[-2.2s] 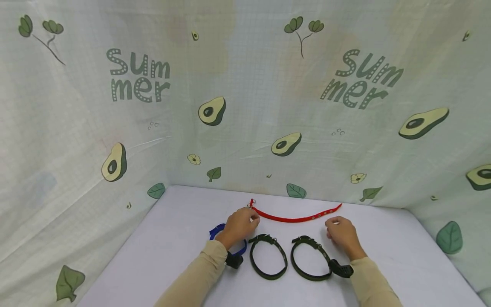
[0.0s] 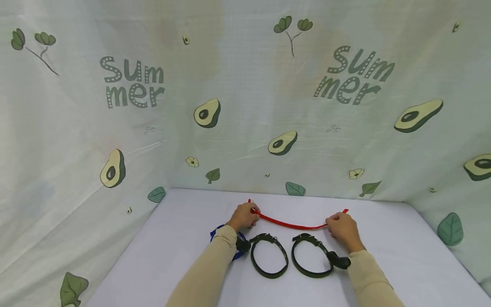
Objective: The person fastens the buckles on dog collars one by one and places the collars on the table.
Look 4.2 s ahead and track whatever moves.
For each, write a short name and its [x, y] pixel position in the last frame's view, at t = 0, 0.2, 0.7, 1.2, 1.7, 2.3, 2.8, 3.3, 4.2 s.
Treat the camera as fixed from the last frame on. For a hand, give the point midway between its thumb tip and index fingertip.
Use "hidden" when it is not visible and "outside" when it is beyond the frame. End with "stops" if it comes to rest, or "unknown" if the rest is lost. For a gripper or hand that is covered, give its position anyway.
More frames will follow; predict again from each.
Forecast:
red dog collar: [296, 227] [297, 229] [296, 233] [295, 232] [295, 239] [297, 261] [297, 269] [296, 277] [286, 282]
left hand: [260, 219] [261, 218] [258, 215] [257, 203] [254, 199] [261, 206] [268, 210] [277, 217] [279, 220]
right hand: [333, 225] [335, 226] [332, 226] [336, 219] [339, 213] [332, 220] [324, 226] [319, 229] [304, 233]

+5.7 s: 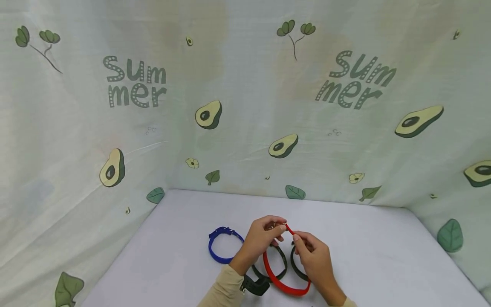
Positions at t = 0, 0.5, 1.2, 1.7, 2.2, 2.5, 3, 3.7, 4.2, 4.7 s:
red dog collar: [285, 289] [285, 289] [288, 278] [291, 281] [291, 273] [290, 270] [290, 268] [291, 267] [294, 276] [290, 271]
left hand: [288, 227] [287, 229] [290, 228] [294, 227] [287, 218] [281, 214] [275, 210] [298, 230] [303, 236] [300, 233]
right hand: [295, 238] [294, 239] [293, 234] [294, 230] [295, 235] [295, 236] [297, 236] [307, 227] [314, 221] [312, 223]

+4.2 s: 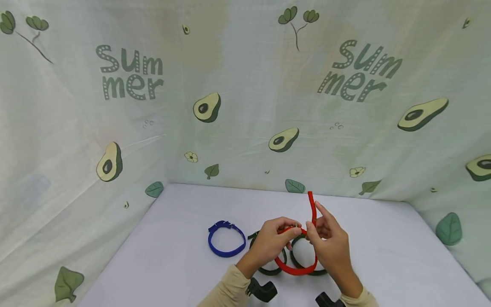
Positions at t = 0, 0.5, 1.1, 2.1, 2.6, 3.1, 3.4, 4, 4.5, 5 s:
red dog collar: [294, 271] [291, 267] [286, 268] [284, 270] [284, 269] [289, 272] [293, 268] [293, 265] [290, 266] [294, 264]
left hand: [304, 232] [300, 229] [297, 223] [294, 221] [292, 219] [295, 221] [297, 223] [287, 215] [282, 211] [300, 226]
right hand: [314, 217] [312, 219] [311, 221] [303, 226] [299, 224] [297, 226] [299, 228] [305, 228] [299, 225] [303, 225]

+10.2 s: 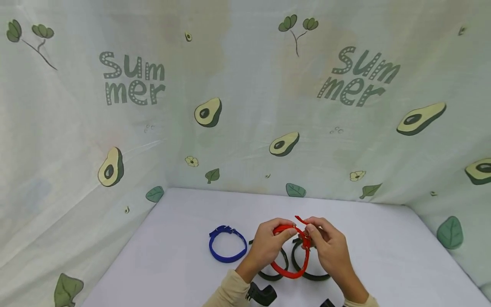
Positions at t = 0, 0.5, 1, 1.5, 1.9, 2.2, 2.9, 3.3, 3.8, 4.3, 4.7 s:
red dog collar: [289, 275] [287, 274] [287, 275] [286, 275] [285, 274] [287, 274] [287, 273] [297, 279] [298, 281] [301, 273] [305, 266]
right hand: [309, 227] [308, 229] [310, 233] [310, 235] [305, 235] [301, 233] [300, 235] [306, 234] [303, 234] [311, 233] [326, 240]

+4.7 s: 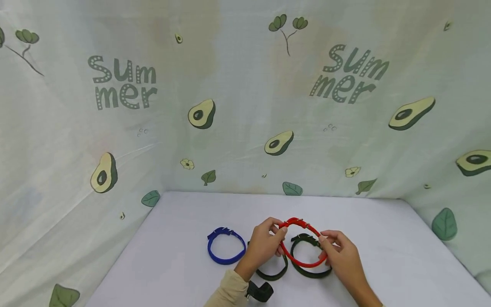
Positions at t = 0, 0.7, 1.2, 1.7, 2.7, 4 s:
red dog collar: [303, 264] [318, 268] [327, 271] [340, 269] [351, 273] [355, 277]
left hand: [290, 230] [306, 237] [315, 244] [327, 243] [340, 248] [342, 246]
right hand: [323, 237] [342, 244] [351, 250] [366, 251] [379, 255] [381, 268]

